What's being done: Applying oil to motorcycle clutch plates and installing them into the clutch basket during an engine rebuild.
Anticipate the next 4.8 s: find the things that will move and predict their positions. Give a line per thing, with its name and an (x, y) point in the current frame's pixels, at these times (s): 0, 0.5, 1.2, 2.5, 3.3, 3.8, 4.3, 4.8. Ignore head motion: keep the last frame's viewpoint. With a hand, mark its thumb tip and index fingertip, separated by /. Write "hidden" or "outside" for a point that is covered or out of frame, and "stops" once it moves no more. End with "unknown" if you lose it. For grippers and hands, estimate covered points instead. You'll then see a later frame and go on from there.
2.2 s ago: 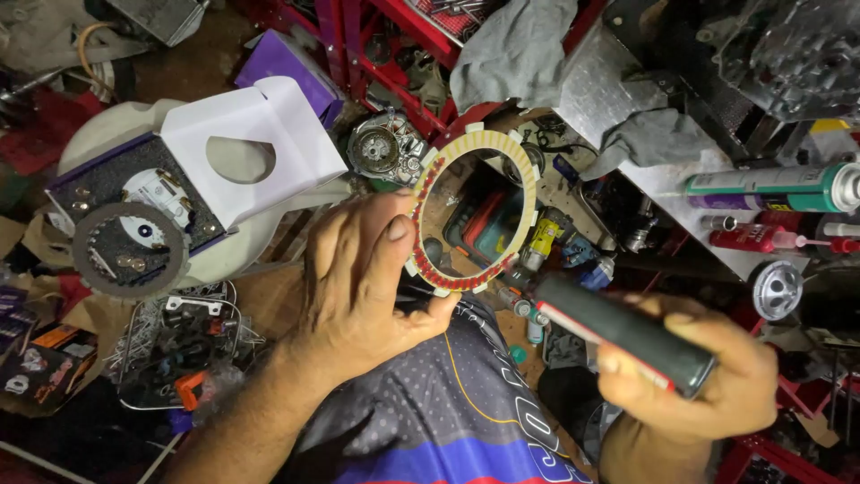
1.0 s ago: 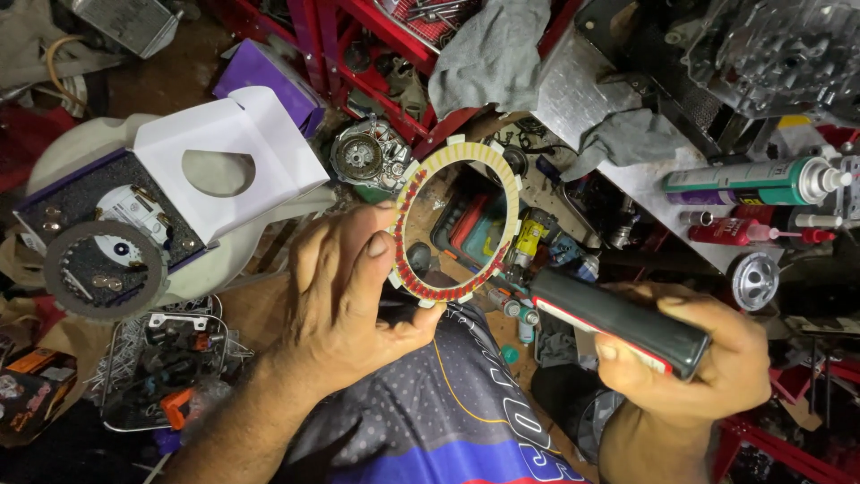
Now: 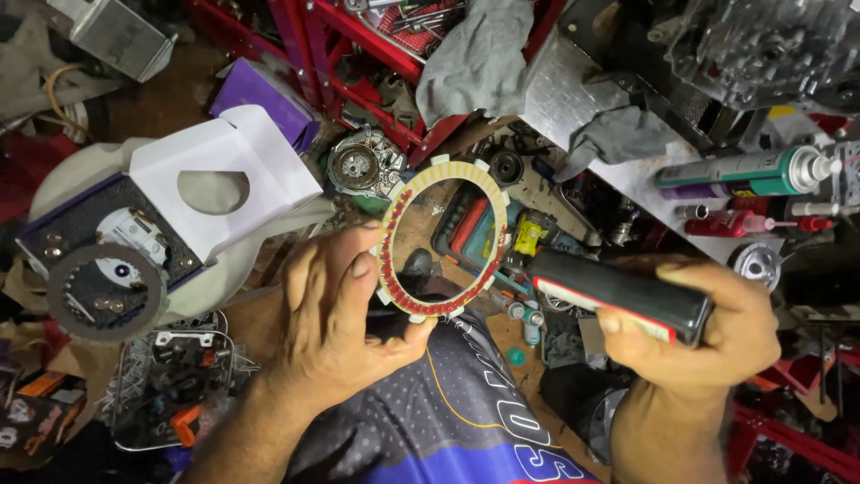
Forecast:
tan clutch friction plate ring: (443, 238) (459, 246) (463, 255) (473, 275) (468, 275) (473, 267) (474, 254) (477, 248)
black oil bottle with red-and-white label: (615, 293) (625, 266) (626, 266) (633, 263) (630, 258) (616, 249) (601, 282) (601, 285)
left hand: (434, 304)/(366, 263) (441, 307)/(384, 270) (445, 315)/(390, 280) (453, 333)/(407, 298) (447, 331)/(400, 298) (455, 337)/(425, 301) (455, 309)/(448, 300) (455, 298)/(454, 295)
right hand: (604, 308)/(663, 268) (612, 279)/(674, 238) (625, 278)/(684, 237) (626, 276)/(689, 228) (619, 275)/(683, 224) (614, 266)/(684, 230) (593, 309)/(666, 267) (591, 299)/(670, 271)

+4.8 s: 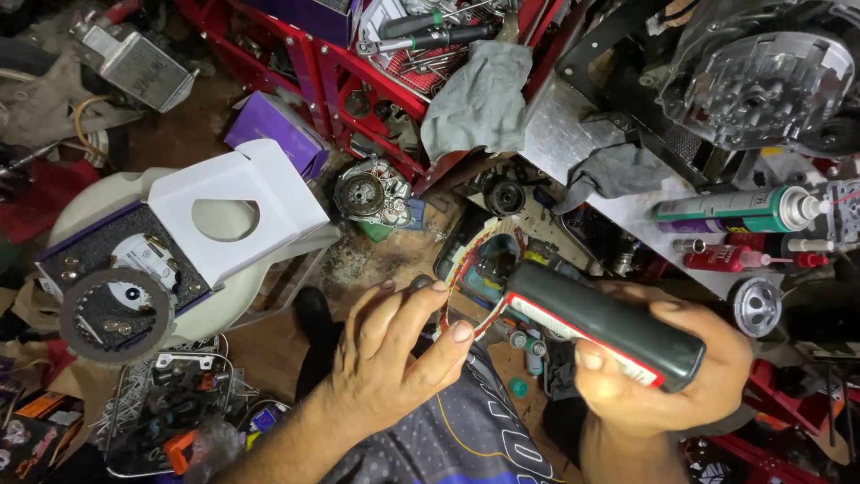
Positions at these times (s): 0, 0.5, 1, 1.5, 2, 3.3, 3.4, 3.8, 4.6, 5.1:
tan clutch friction plate ring: (482, 282) (479, 277) (486, 274) (486, 268) (488, 266) (476, 274) (477, 274) (460, 260) (420, 229) (390, 245)
black oil bottle with red-and-white label: (599, 320) (607, 297) (612, 289) (620, 275) (619, 266) (611, 266) (611, 266) (640, 249) (575, 290) (484, 308)
left hand: (460, 329)/(460, 328) (458, 323)/(460, 324) (464, 321)/(468, 318) (462, 317)/(465, 310) (464, 319)/(466, 308) (457, 337)/(447, 314) (457, 335)/(448, 314) (447, 321)/(382, 249) (367, 300)/(414, 244) (335, 320)/(375, 260)
right hand: (590, 333)/(664, 308) (593, 318)/(670, 284) (602, 307)/(679, 277) (612, 291)/(686, 264) (606, 285)/(679, 255) (604, 275)/(668, 248) (604, 277)/(670, 248) (651, 263)/(698, 240) (548, 325)/(630, 280) (457, 342)/(555, 300)

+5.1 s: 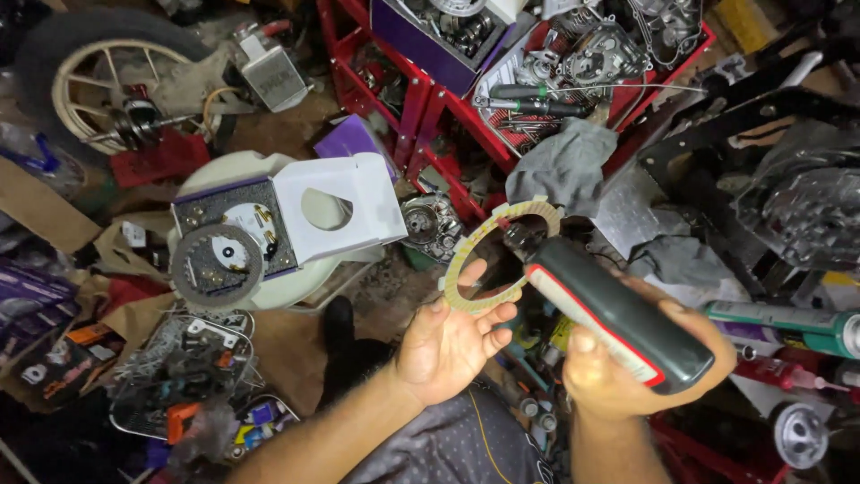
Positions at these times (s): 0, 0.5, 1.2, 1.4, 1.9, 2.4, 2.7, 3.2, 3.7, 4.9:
black oil bottle with red-and-white label: (611, 312) (586, 323) (585, 318) (591, 313) (576, 317) (567, 328) (571, 330) (562, 343) (553, 351) (566, 338)
left hand: (443, 305)/(479, 266) (437, 306)/(471, 265) (442, 306)/(477, 264) (444, 302)/(479, 262) (443, 299)/(475, 262) (442, 298)/(465, 270) (442, 299)/(465, 272) (446, 303)/(481, 295) (446, 302)/(480, 268) (451, 299)/(479, 290)
right hand: (586, 333)/(676, 319) (562, 341)/(648, 326) (564, 334)/(646, 322) (565, 327)/(656, 316) (554, 333)/(625, 305) (544, 345)/(605, 311) (547, 343)/(607, 312) (537, 360)/(602, 323) (531, 369)/(585, 327) (547, 360)/(614, 322)

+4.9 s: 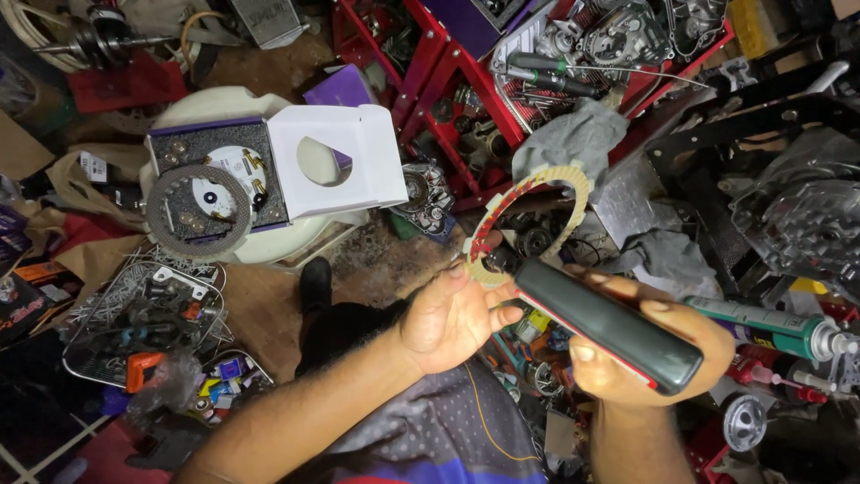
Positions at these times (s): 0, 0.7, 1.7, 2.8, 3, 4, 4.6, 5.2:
tan clutch friction plate ring: (528, 226) (518, 219) (521, 218) (521, 212) (519, 209) (510, 227) (513, 233) (515, 238)
black oil bottle with red-and-white label: (602, 323) (583, 329) (592, 328) (592, 333) (601, 333) (632, 355) (642, 370) (650, 371)
left hand: (469, 270)/(497, 264) (463, 265)/(497, 234) (464, 264)/(496, 232) (463, 260)/(499, 228) (462, 264)/(498, 225) (493, 319)/(528, 213) (493, 328)/(534, 222) (484, 325)/(534, 228)
right hand: (579, 344)/(656, 311) (564, 349)/(622, 308) (575, 343)/(632, 310) (575, 348)/(632, 317) (579, 350)/(635, 316) (619, 371)/(678, 356) (632, 383)/(677, 363) (632, 385)/(694, 363)

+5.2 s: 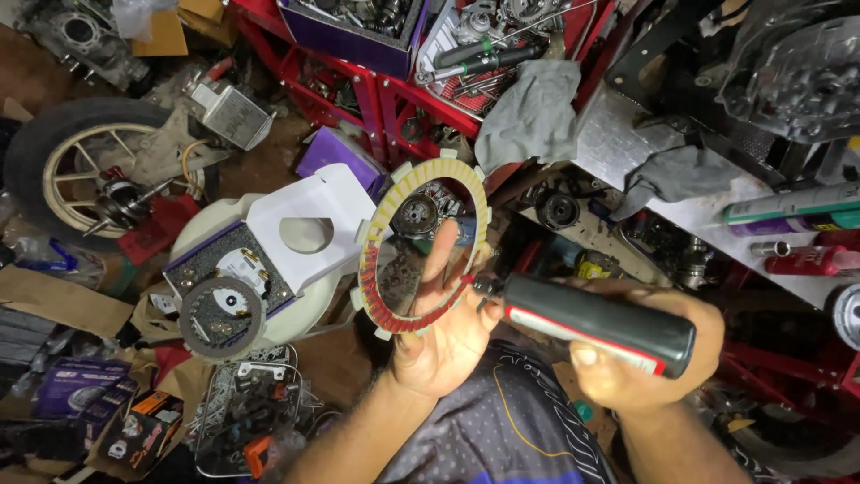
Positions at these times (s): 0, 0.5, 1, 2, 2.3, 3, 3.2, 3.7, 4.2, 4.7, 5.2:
tan clutch friction plate ring: (422, 246) (418, 242) (425, 237) (438, 281) (452, 274) (454, 264) (455, 263) stops
black oil bottle with red-and-white label: (594, 323) (594, 321) (600, 317) (575, 271) (558, 253) (534, 241) (539, 236) (537, 236) (559, 220) (554, 223) (561, 219)
left hand: (405, 340)/(451, 225) (401, 333)/(450, 225) (400, 324)/(453, 227) (404, 333)/(440, 295) (416, 325)/(449, 288) (416, 313)/(449, 277) (418, 310)/(450, 275) stops
right hand: (578, 343)/(638, 298) (581, 338)/(624, 297) (589, 337)/(647, 294) (566, 291)/(616, 259) (542, 272)/(600, 242) (521, 261)/(576, 225) (524, 254)/(585, 223) (523, 253)/(583, 220) (545, 230)/(605, 207) (539, 237)/(600, 208) (545, 231)/(606, 203)

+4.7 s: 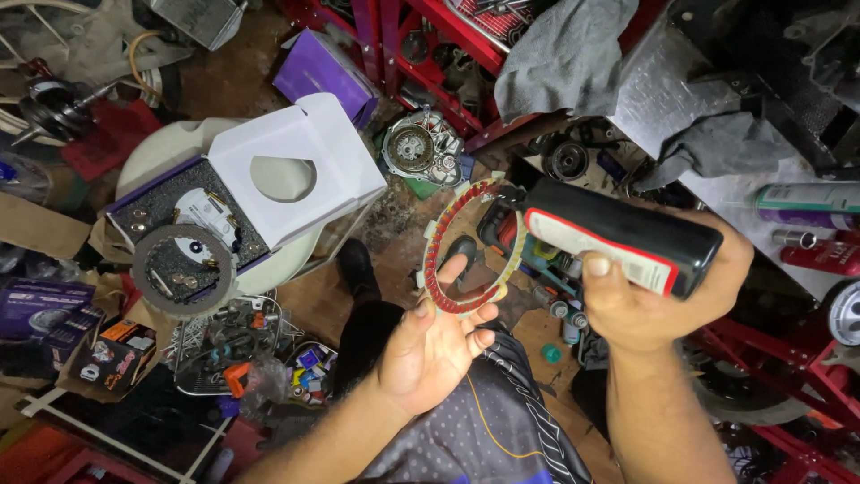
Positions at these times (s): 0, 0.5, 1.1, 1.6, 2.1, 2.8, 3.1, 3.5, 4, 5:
black oil bottle with red-and-white label: (617, 237) (625, 232) (627, 228) (628, 225) (633, 224) (639, 224) (639, 226) (647, 230) (643, 244) (643, 262)
left hand: (427, 309)/(464, 259) (429, 309)/(465, 261) (427, 303)/(463, 257) (431, 301)/(466, 255) (432, 301)/(466, 255) (430, 293)/(466, 248) (432, 291)/(470, 247) (434, 290)/(472, 248) (435, 292)/(475, 249) (442, 296)/(478, 253)
right hand: (596, 256)/(681, 225) (604, 248)/(691, 219) (616, 243)/(691, 216) (613, 238)/(693, 214) (622, 238)/(695, 215) (627, 237)/(700, 214) (628, 241)/(700, 217) (637, 242)/(711, 217) (638, 253)/(702, 231) (642, 274)/(702, 254)

